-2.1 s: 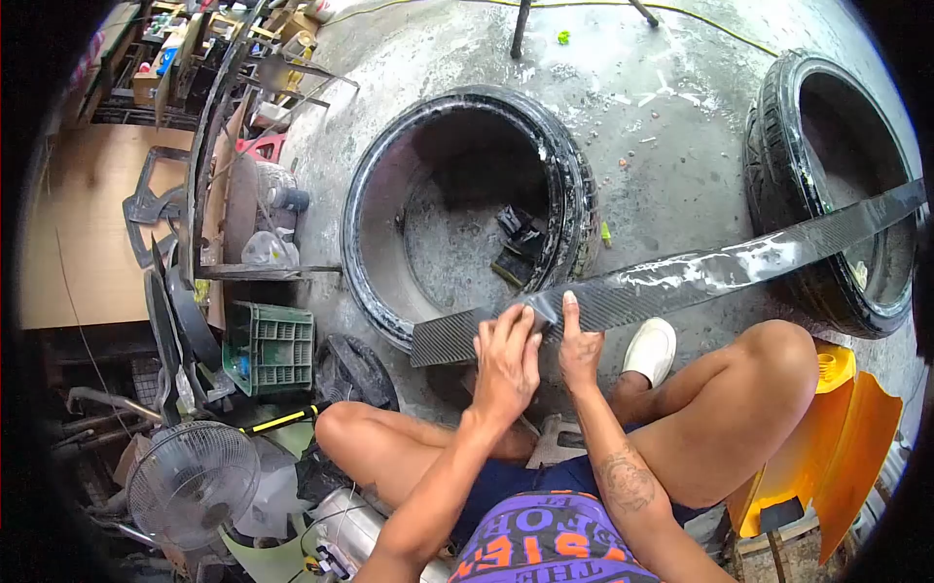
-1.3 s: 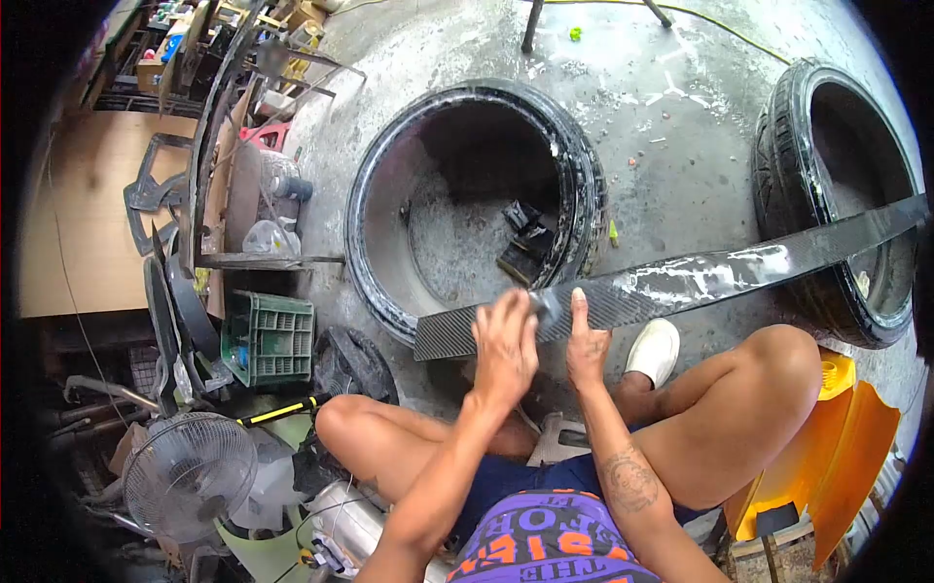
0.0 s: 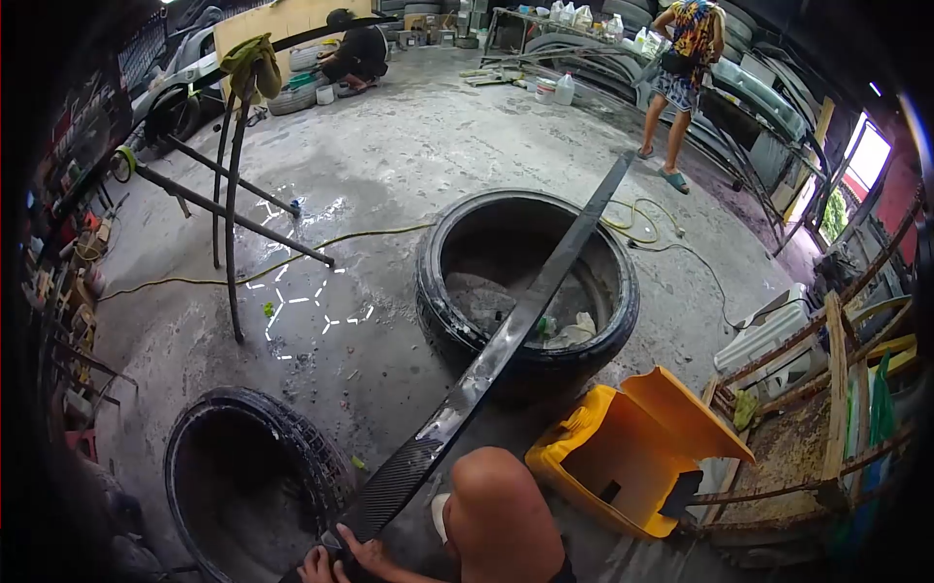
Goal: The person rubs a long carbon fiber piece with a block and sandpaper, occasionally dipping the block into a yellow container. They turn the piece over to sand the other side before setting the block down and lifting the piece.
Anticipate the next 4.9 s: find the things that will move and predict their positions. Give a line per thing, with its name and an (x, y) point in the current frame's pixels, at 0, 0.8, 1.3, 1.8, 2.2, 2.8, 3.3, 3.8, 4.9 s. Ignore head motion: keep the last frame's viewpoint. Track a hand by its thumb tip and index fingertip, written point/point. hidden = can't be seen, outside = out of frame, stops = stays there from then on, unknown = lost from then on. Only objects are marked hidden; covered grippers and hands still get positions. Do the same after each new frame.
long carbon fiber strip: (474, 386) (437, 439) (425, 455) (417, 463) (416, 462) (409, 463) (384, 498) (371, 510) (408, 468)
sanding block wrapped in sandpaper: (321, 557) (317, 539) (317, 546) (301, 534) (298, 537) (279, 565) outside outside (274, 573)
left hand: (334, 555)/(322, 544) (315, 536)/(303, 523) (339, 560)/(323, 544) (318, 540)/(304, 527) (313, 545)/(300, 533) (288, 569)/(272, 558) outside outside (259, 567)/(253, 552)
right hand: (346, 536)/(335, 517) (339, 520)/(352, 530) (340, 522)/(346, 523) (338, 523)/(344, 527) (337, 521)/(342, 525) (328, 529)/(337, 530) outside outside/(297, 571) (600, 448)/(590, 455)

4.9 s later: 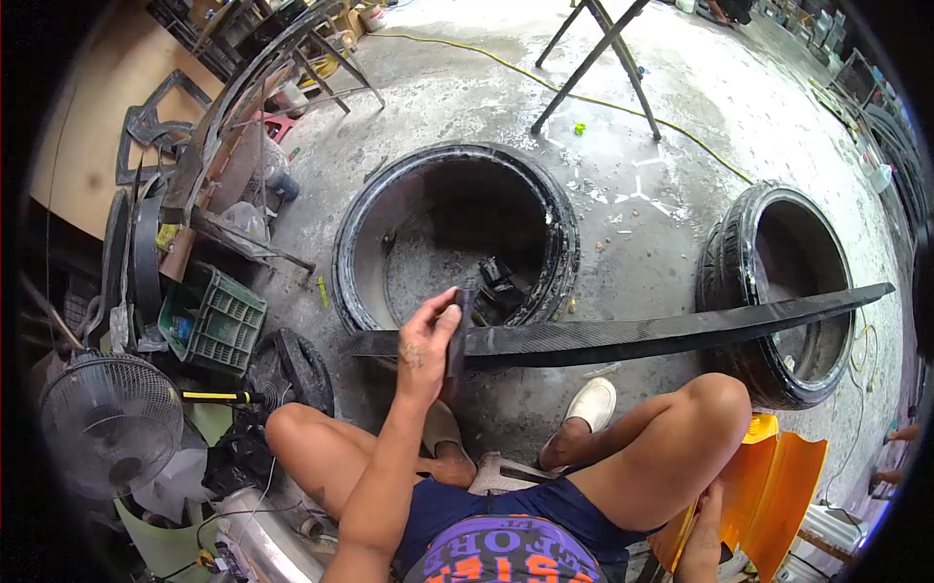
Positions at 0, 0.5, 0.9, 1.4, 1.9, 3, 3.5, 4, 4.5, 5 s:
long carbon fiber strip: (642, 337) (642, 337) (642, 337) (609, 333) (610, 331) (581, 327) (586, 328) (591, 329) (596, 332) (589, 348)
sanding block wrapped in sandpaper: (460, 324) (656, 294) (551, 315) (435, 340) (410, 323) (409, 317) (408, 317) (444, 329) (410, 297) (403, 298)
left hand: (455, 308)/(457, 291) (657, 254)/(666, 259) (555, 318)/(557, 310) (440, 355)/(431, 328) (417, 331)/(404, 310) (416, 328)/(406, 306) (416, 327)/(407, 306) (448, 337)/(442, 316) (416, 304)/(411, 287) (409, 304)/(398, 284)
right hand: (713, 464)/(704, 461) (719, 308)/(691, 324) (593, 346)/(598, 301) (565, 359)/(593, 323) (514, 346)/(543, 306) (477, 379)/(470, 307) (485, 382)/(467, 324) (497, 351)/(499, 294) (497, 354)/(502, 299) (484, 366)/(497, 305)

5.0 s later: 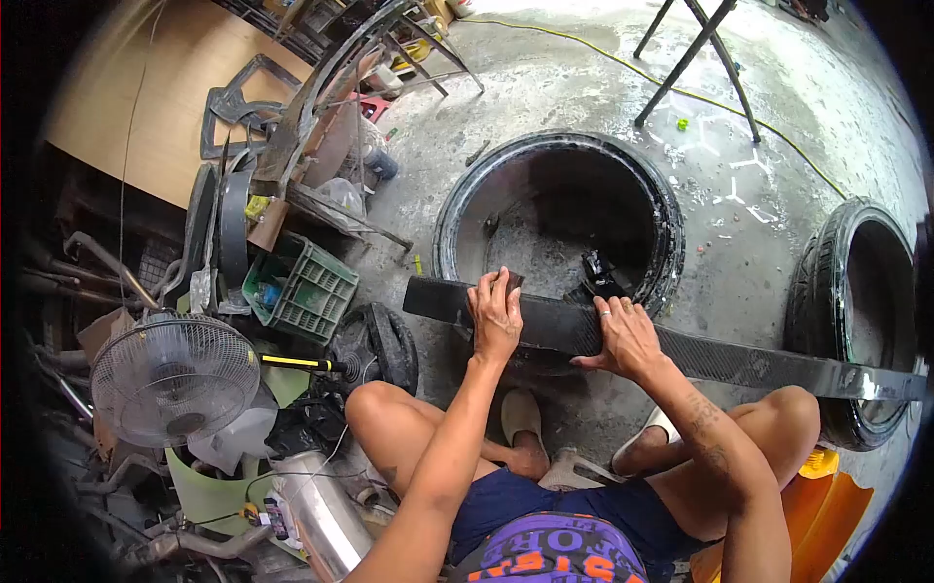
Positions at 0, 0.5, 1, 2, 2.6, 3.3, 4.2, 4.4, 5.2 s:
sanding block wrapped in sandpaper: (508, 284) (517, 282) (563, 304) (552, 309) (519, 287) (549, 299) (541, 300) (530, 282) (525, 289)
left hand: (513, 291)/(504, 270) (523, 286)/(515, 268) (563, 314)/(562, 297) (557, 321)/(555, 300) (525, 297)/(520, 282) (556, 310)/(552, 291) (550, 309)/(548, 292) (540, 291)/(536, 272) (529, 297)/(527, 279)

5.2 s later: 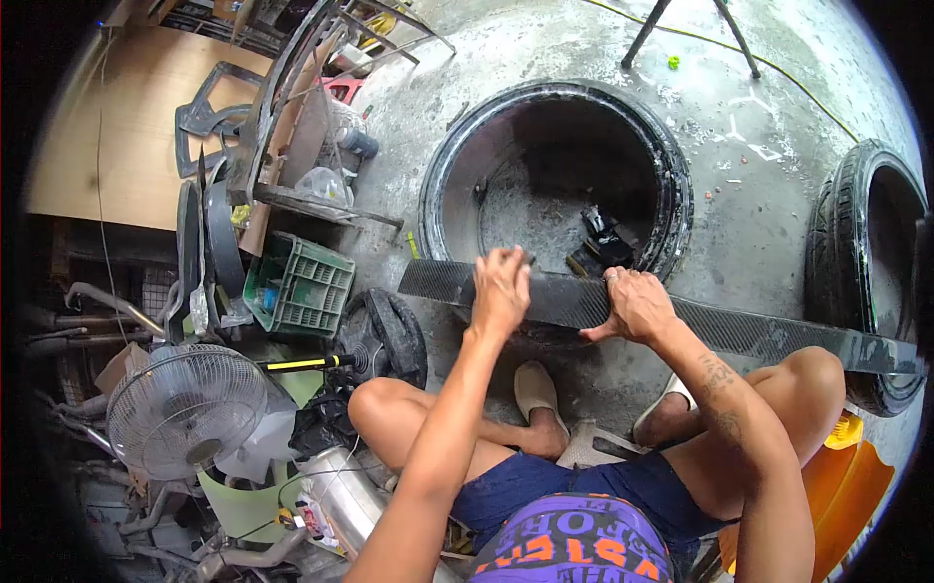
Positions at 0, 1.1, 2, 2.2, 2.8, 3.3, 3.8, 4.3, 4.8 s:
sanding block wrapped in sandpaper: (518, 262) (513, 254) (514, 260) (520, 269) (522, 267) (501, 251) (528, 281) (535, 232) (510, 237)
left hand: (524, 271)/(520, 251) (522, 263)/(513, 245) (521, 269)/(515, 250) (526, 280)/(519, 259) (529, 275)/(522, 255) (508, 254)/(493, 237) (539, 294)/(531, 272) (541, 238)/(533, 221) (514, 246)/(508, 230)

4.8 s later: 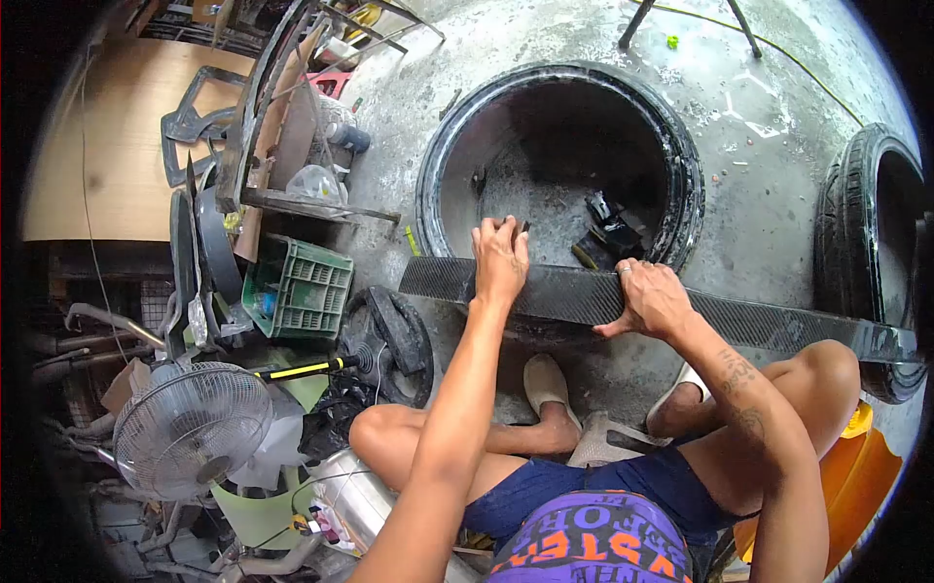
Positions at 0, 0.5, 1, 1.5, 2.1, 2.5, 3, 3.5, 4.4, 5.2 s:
long carbon fiber strip: (693, 313) (699, 313) (700, 316) (701, 314) (702, 315) (693, 316) (664, 313) (635, 303) (639, 304) (675, 311)
sanding block wrapped in sandpaper: (515, 230) (557, 268) (531, 238) (557, 256) (548, 277) (514, 294) stops
left hand: (520, 240)/(512, 223) (570, 283)/(560, 259) (541, 244)/(535, 232) (566, 263)/(559, 245) (559, 286)/(551, 267) (523, 303)/(508, 281) stops
right hand: (600, 333)/(625, 271) (600, 335)/(625, 271) (599, 335)/(624, 271) (601, 336)/(625, 273) (601, 332)/(626, 272) (595, 331)/(617, 267) (539, 276)/(568, 272) (538, 273)/(531, 246) (560, 303)/(547, 265) (565, 304)/(556, 266)

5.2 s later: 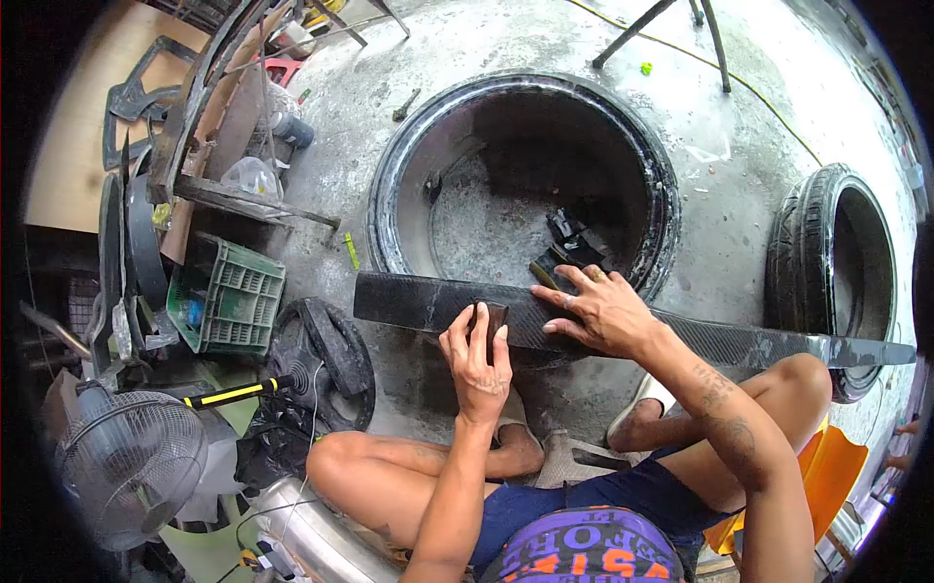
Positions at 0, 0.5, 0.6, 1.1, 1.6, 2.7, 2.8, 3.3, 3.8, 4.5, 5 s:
long carbon fiber strip: (664, 335) (677, 343) (676, 343) (680, 344) (682, 344) (677, 361) (676, 363) (661, 375) (656, 380) (670, 379) (679, 358)
sanding block wrapped in sandpaper: (490, 319) (487, 308) (494, 296) (566, 307) (516, 293) (466, 321) (463, 335) (446, 323) (446, 330) (447, 322) (555, 326)
left hand: (498, 331)/(483, 305) (499, 320)/(483, 292) (501, 307)/(486, 282) (574, 322)/(567, 296) (529, 302)/(516, 279) (479, 328)/(455, 304) (477, 342)/(452, 320) (457, 332)/(437, 308) (456, 337)/(436, 314) (456, 331)/(436, 309) (564, 344)/(562, 313)
right hand: (550, 329)/(539, 288) (590, 362)/(611, 298) (587, 362)/(610, 301) (586, 357)/(608, 300) (585, 360)/(605, 297) (588, 369)/(604, 313) (588, 373)/(604, 320) (568, 384)/(524, 334) (589, 384)/(543, 345) (582, 385)/(570, 321) (579, 368)/(601, 321)

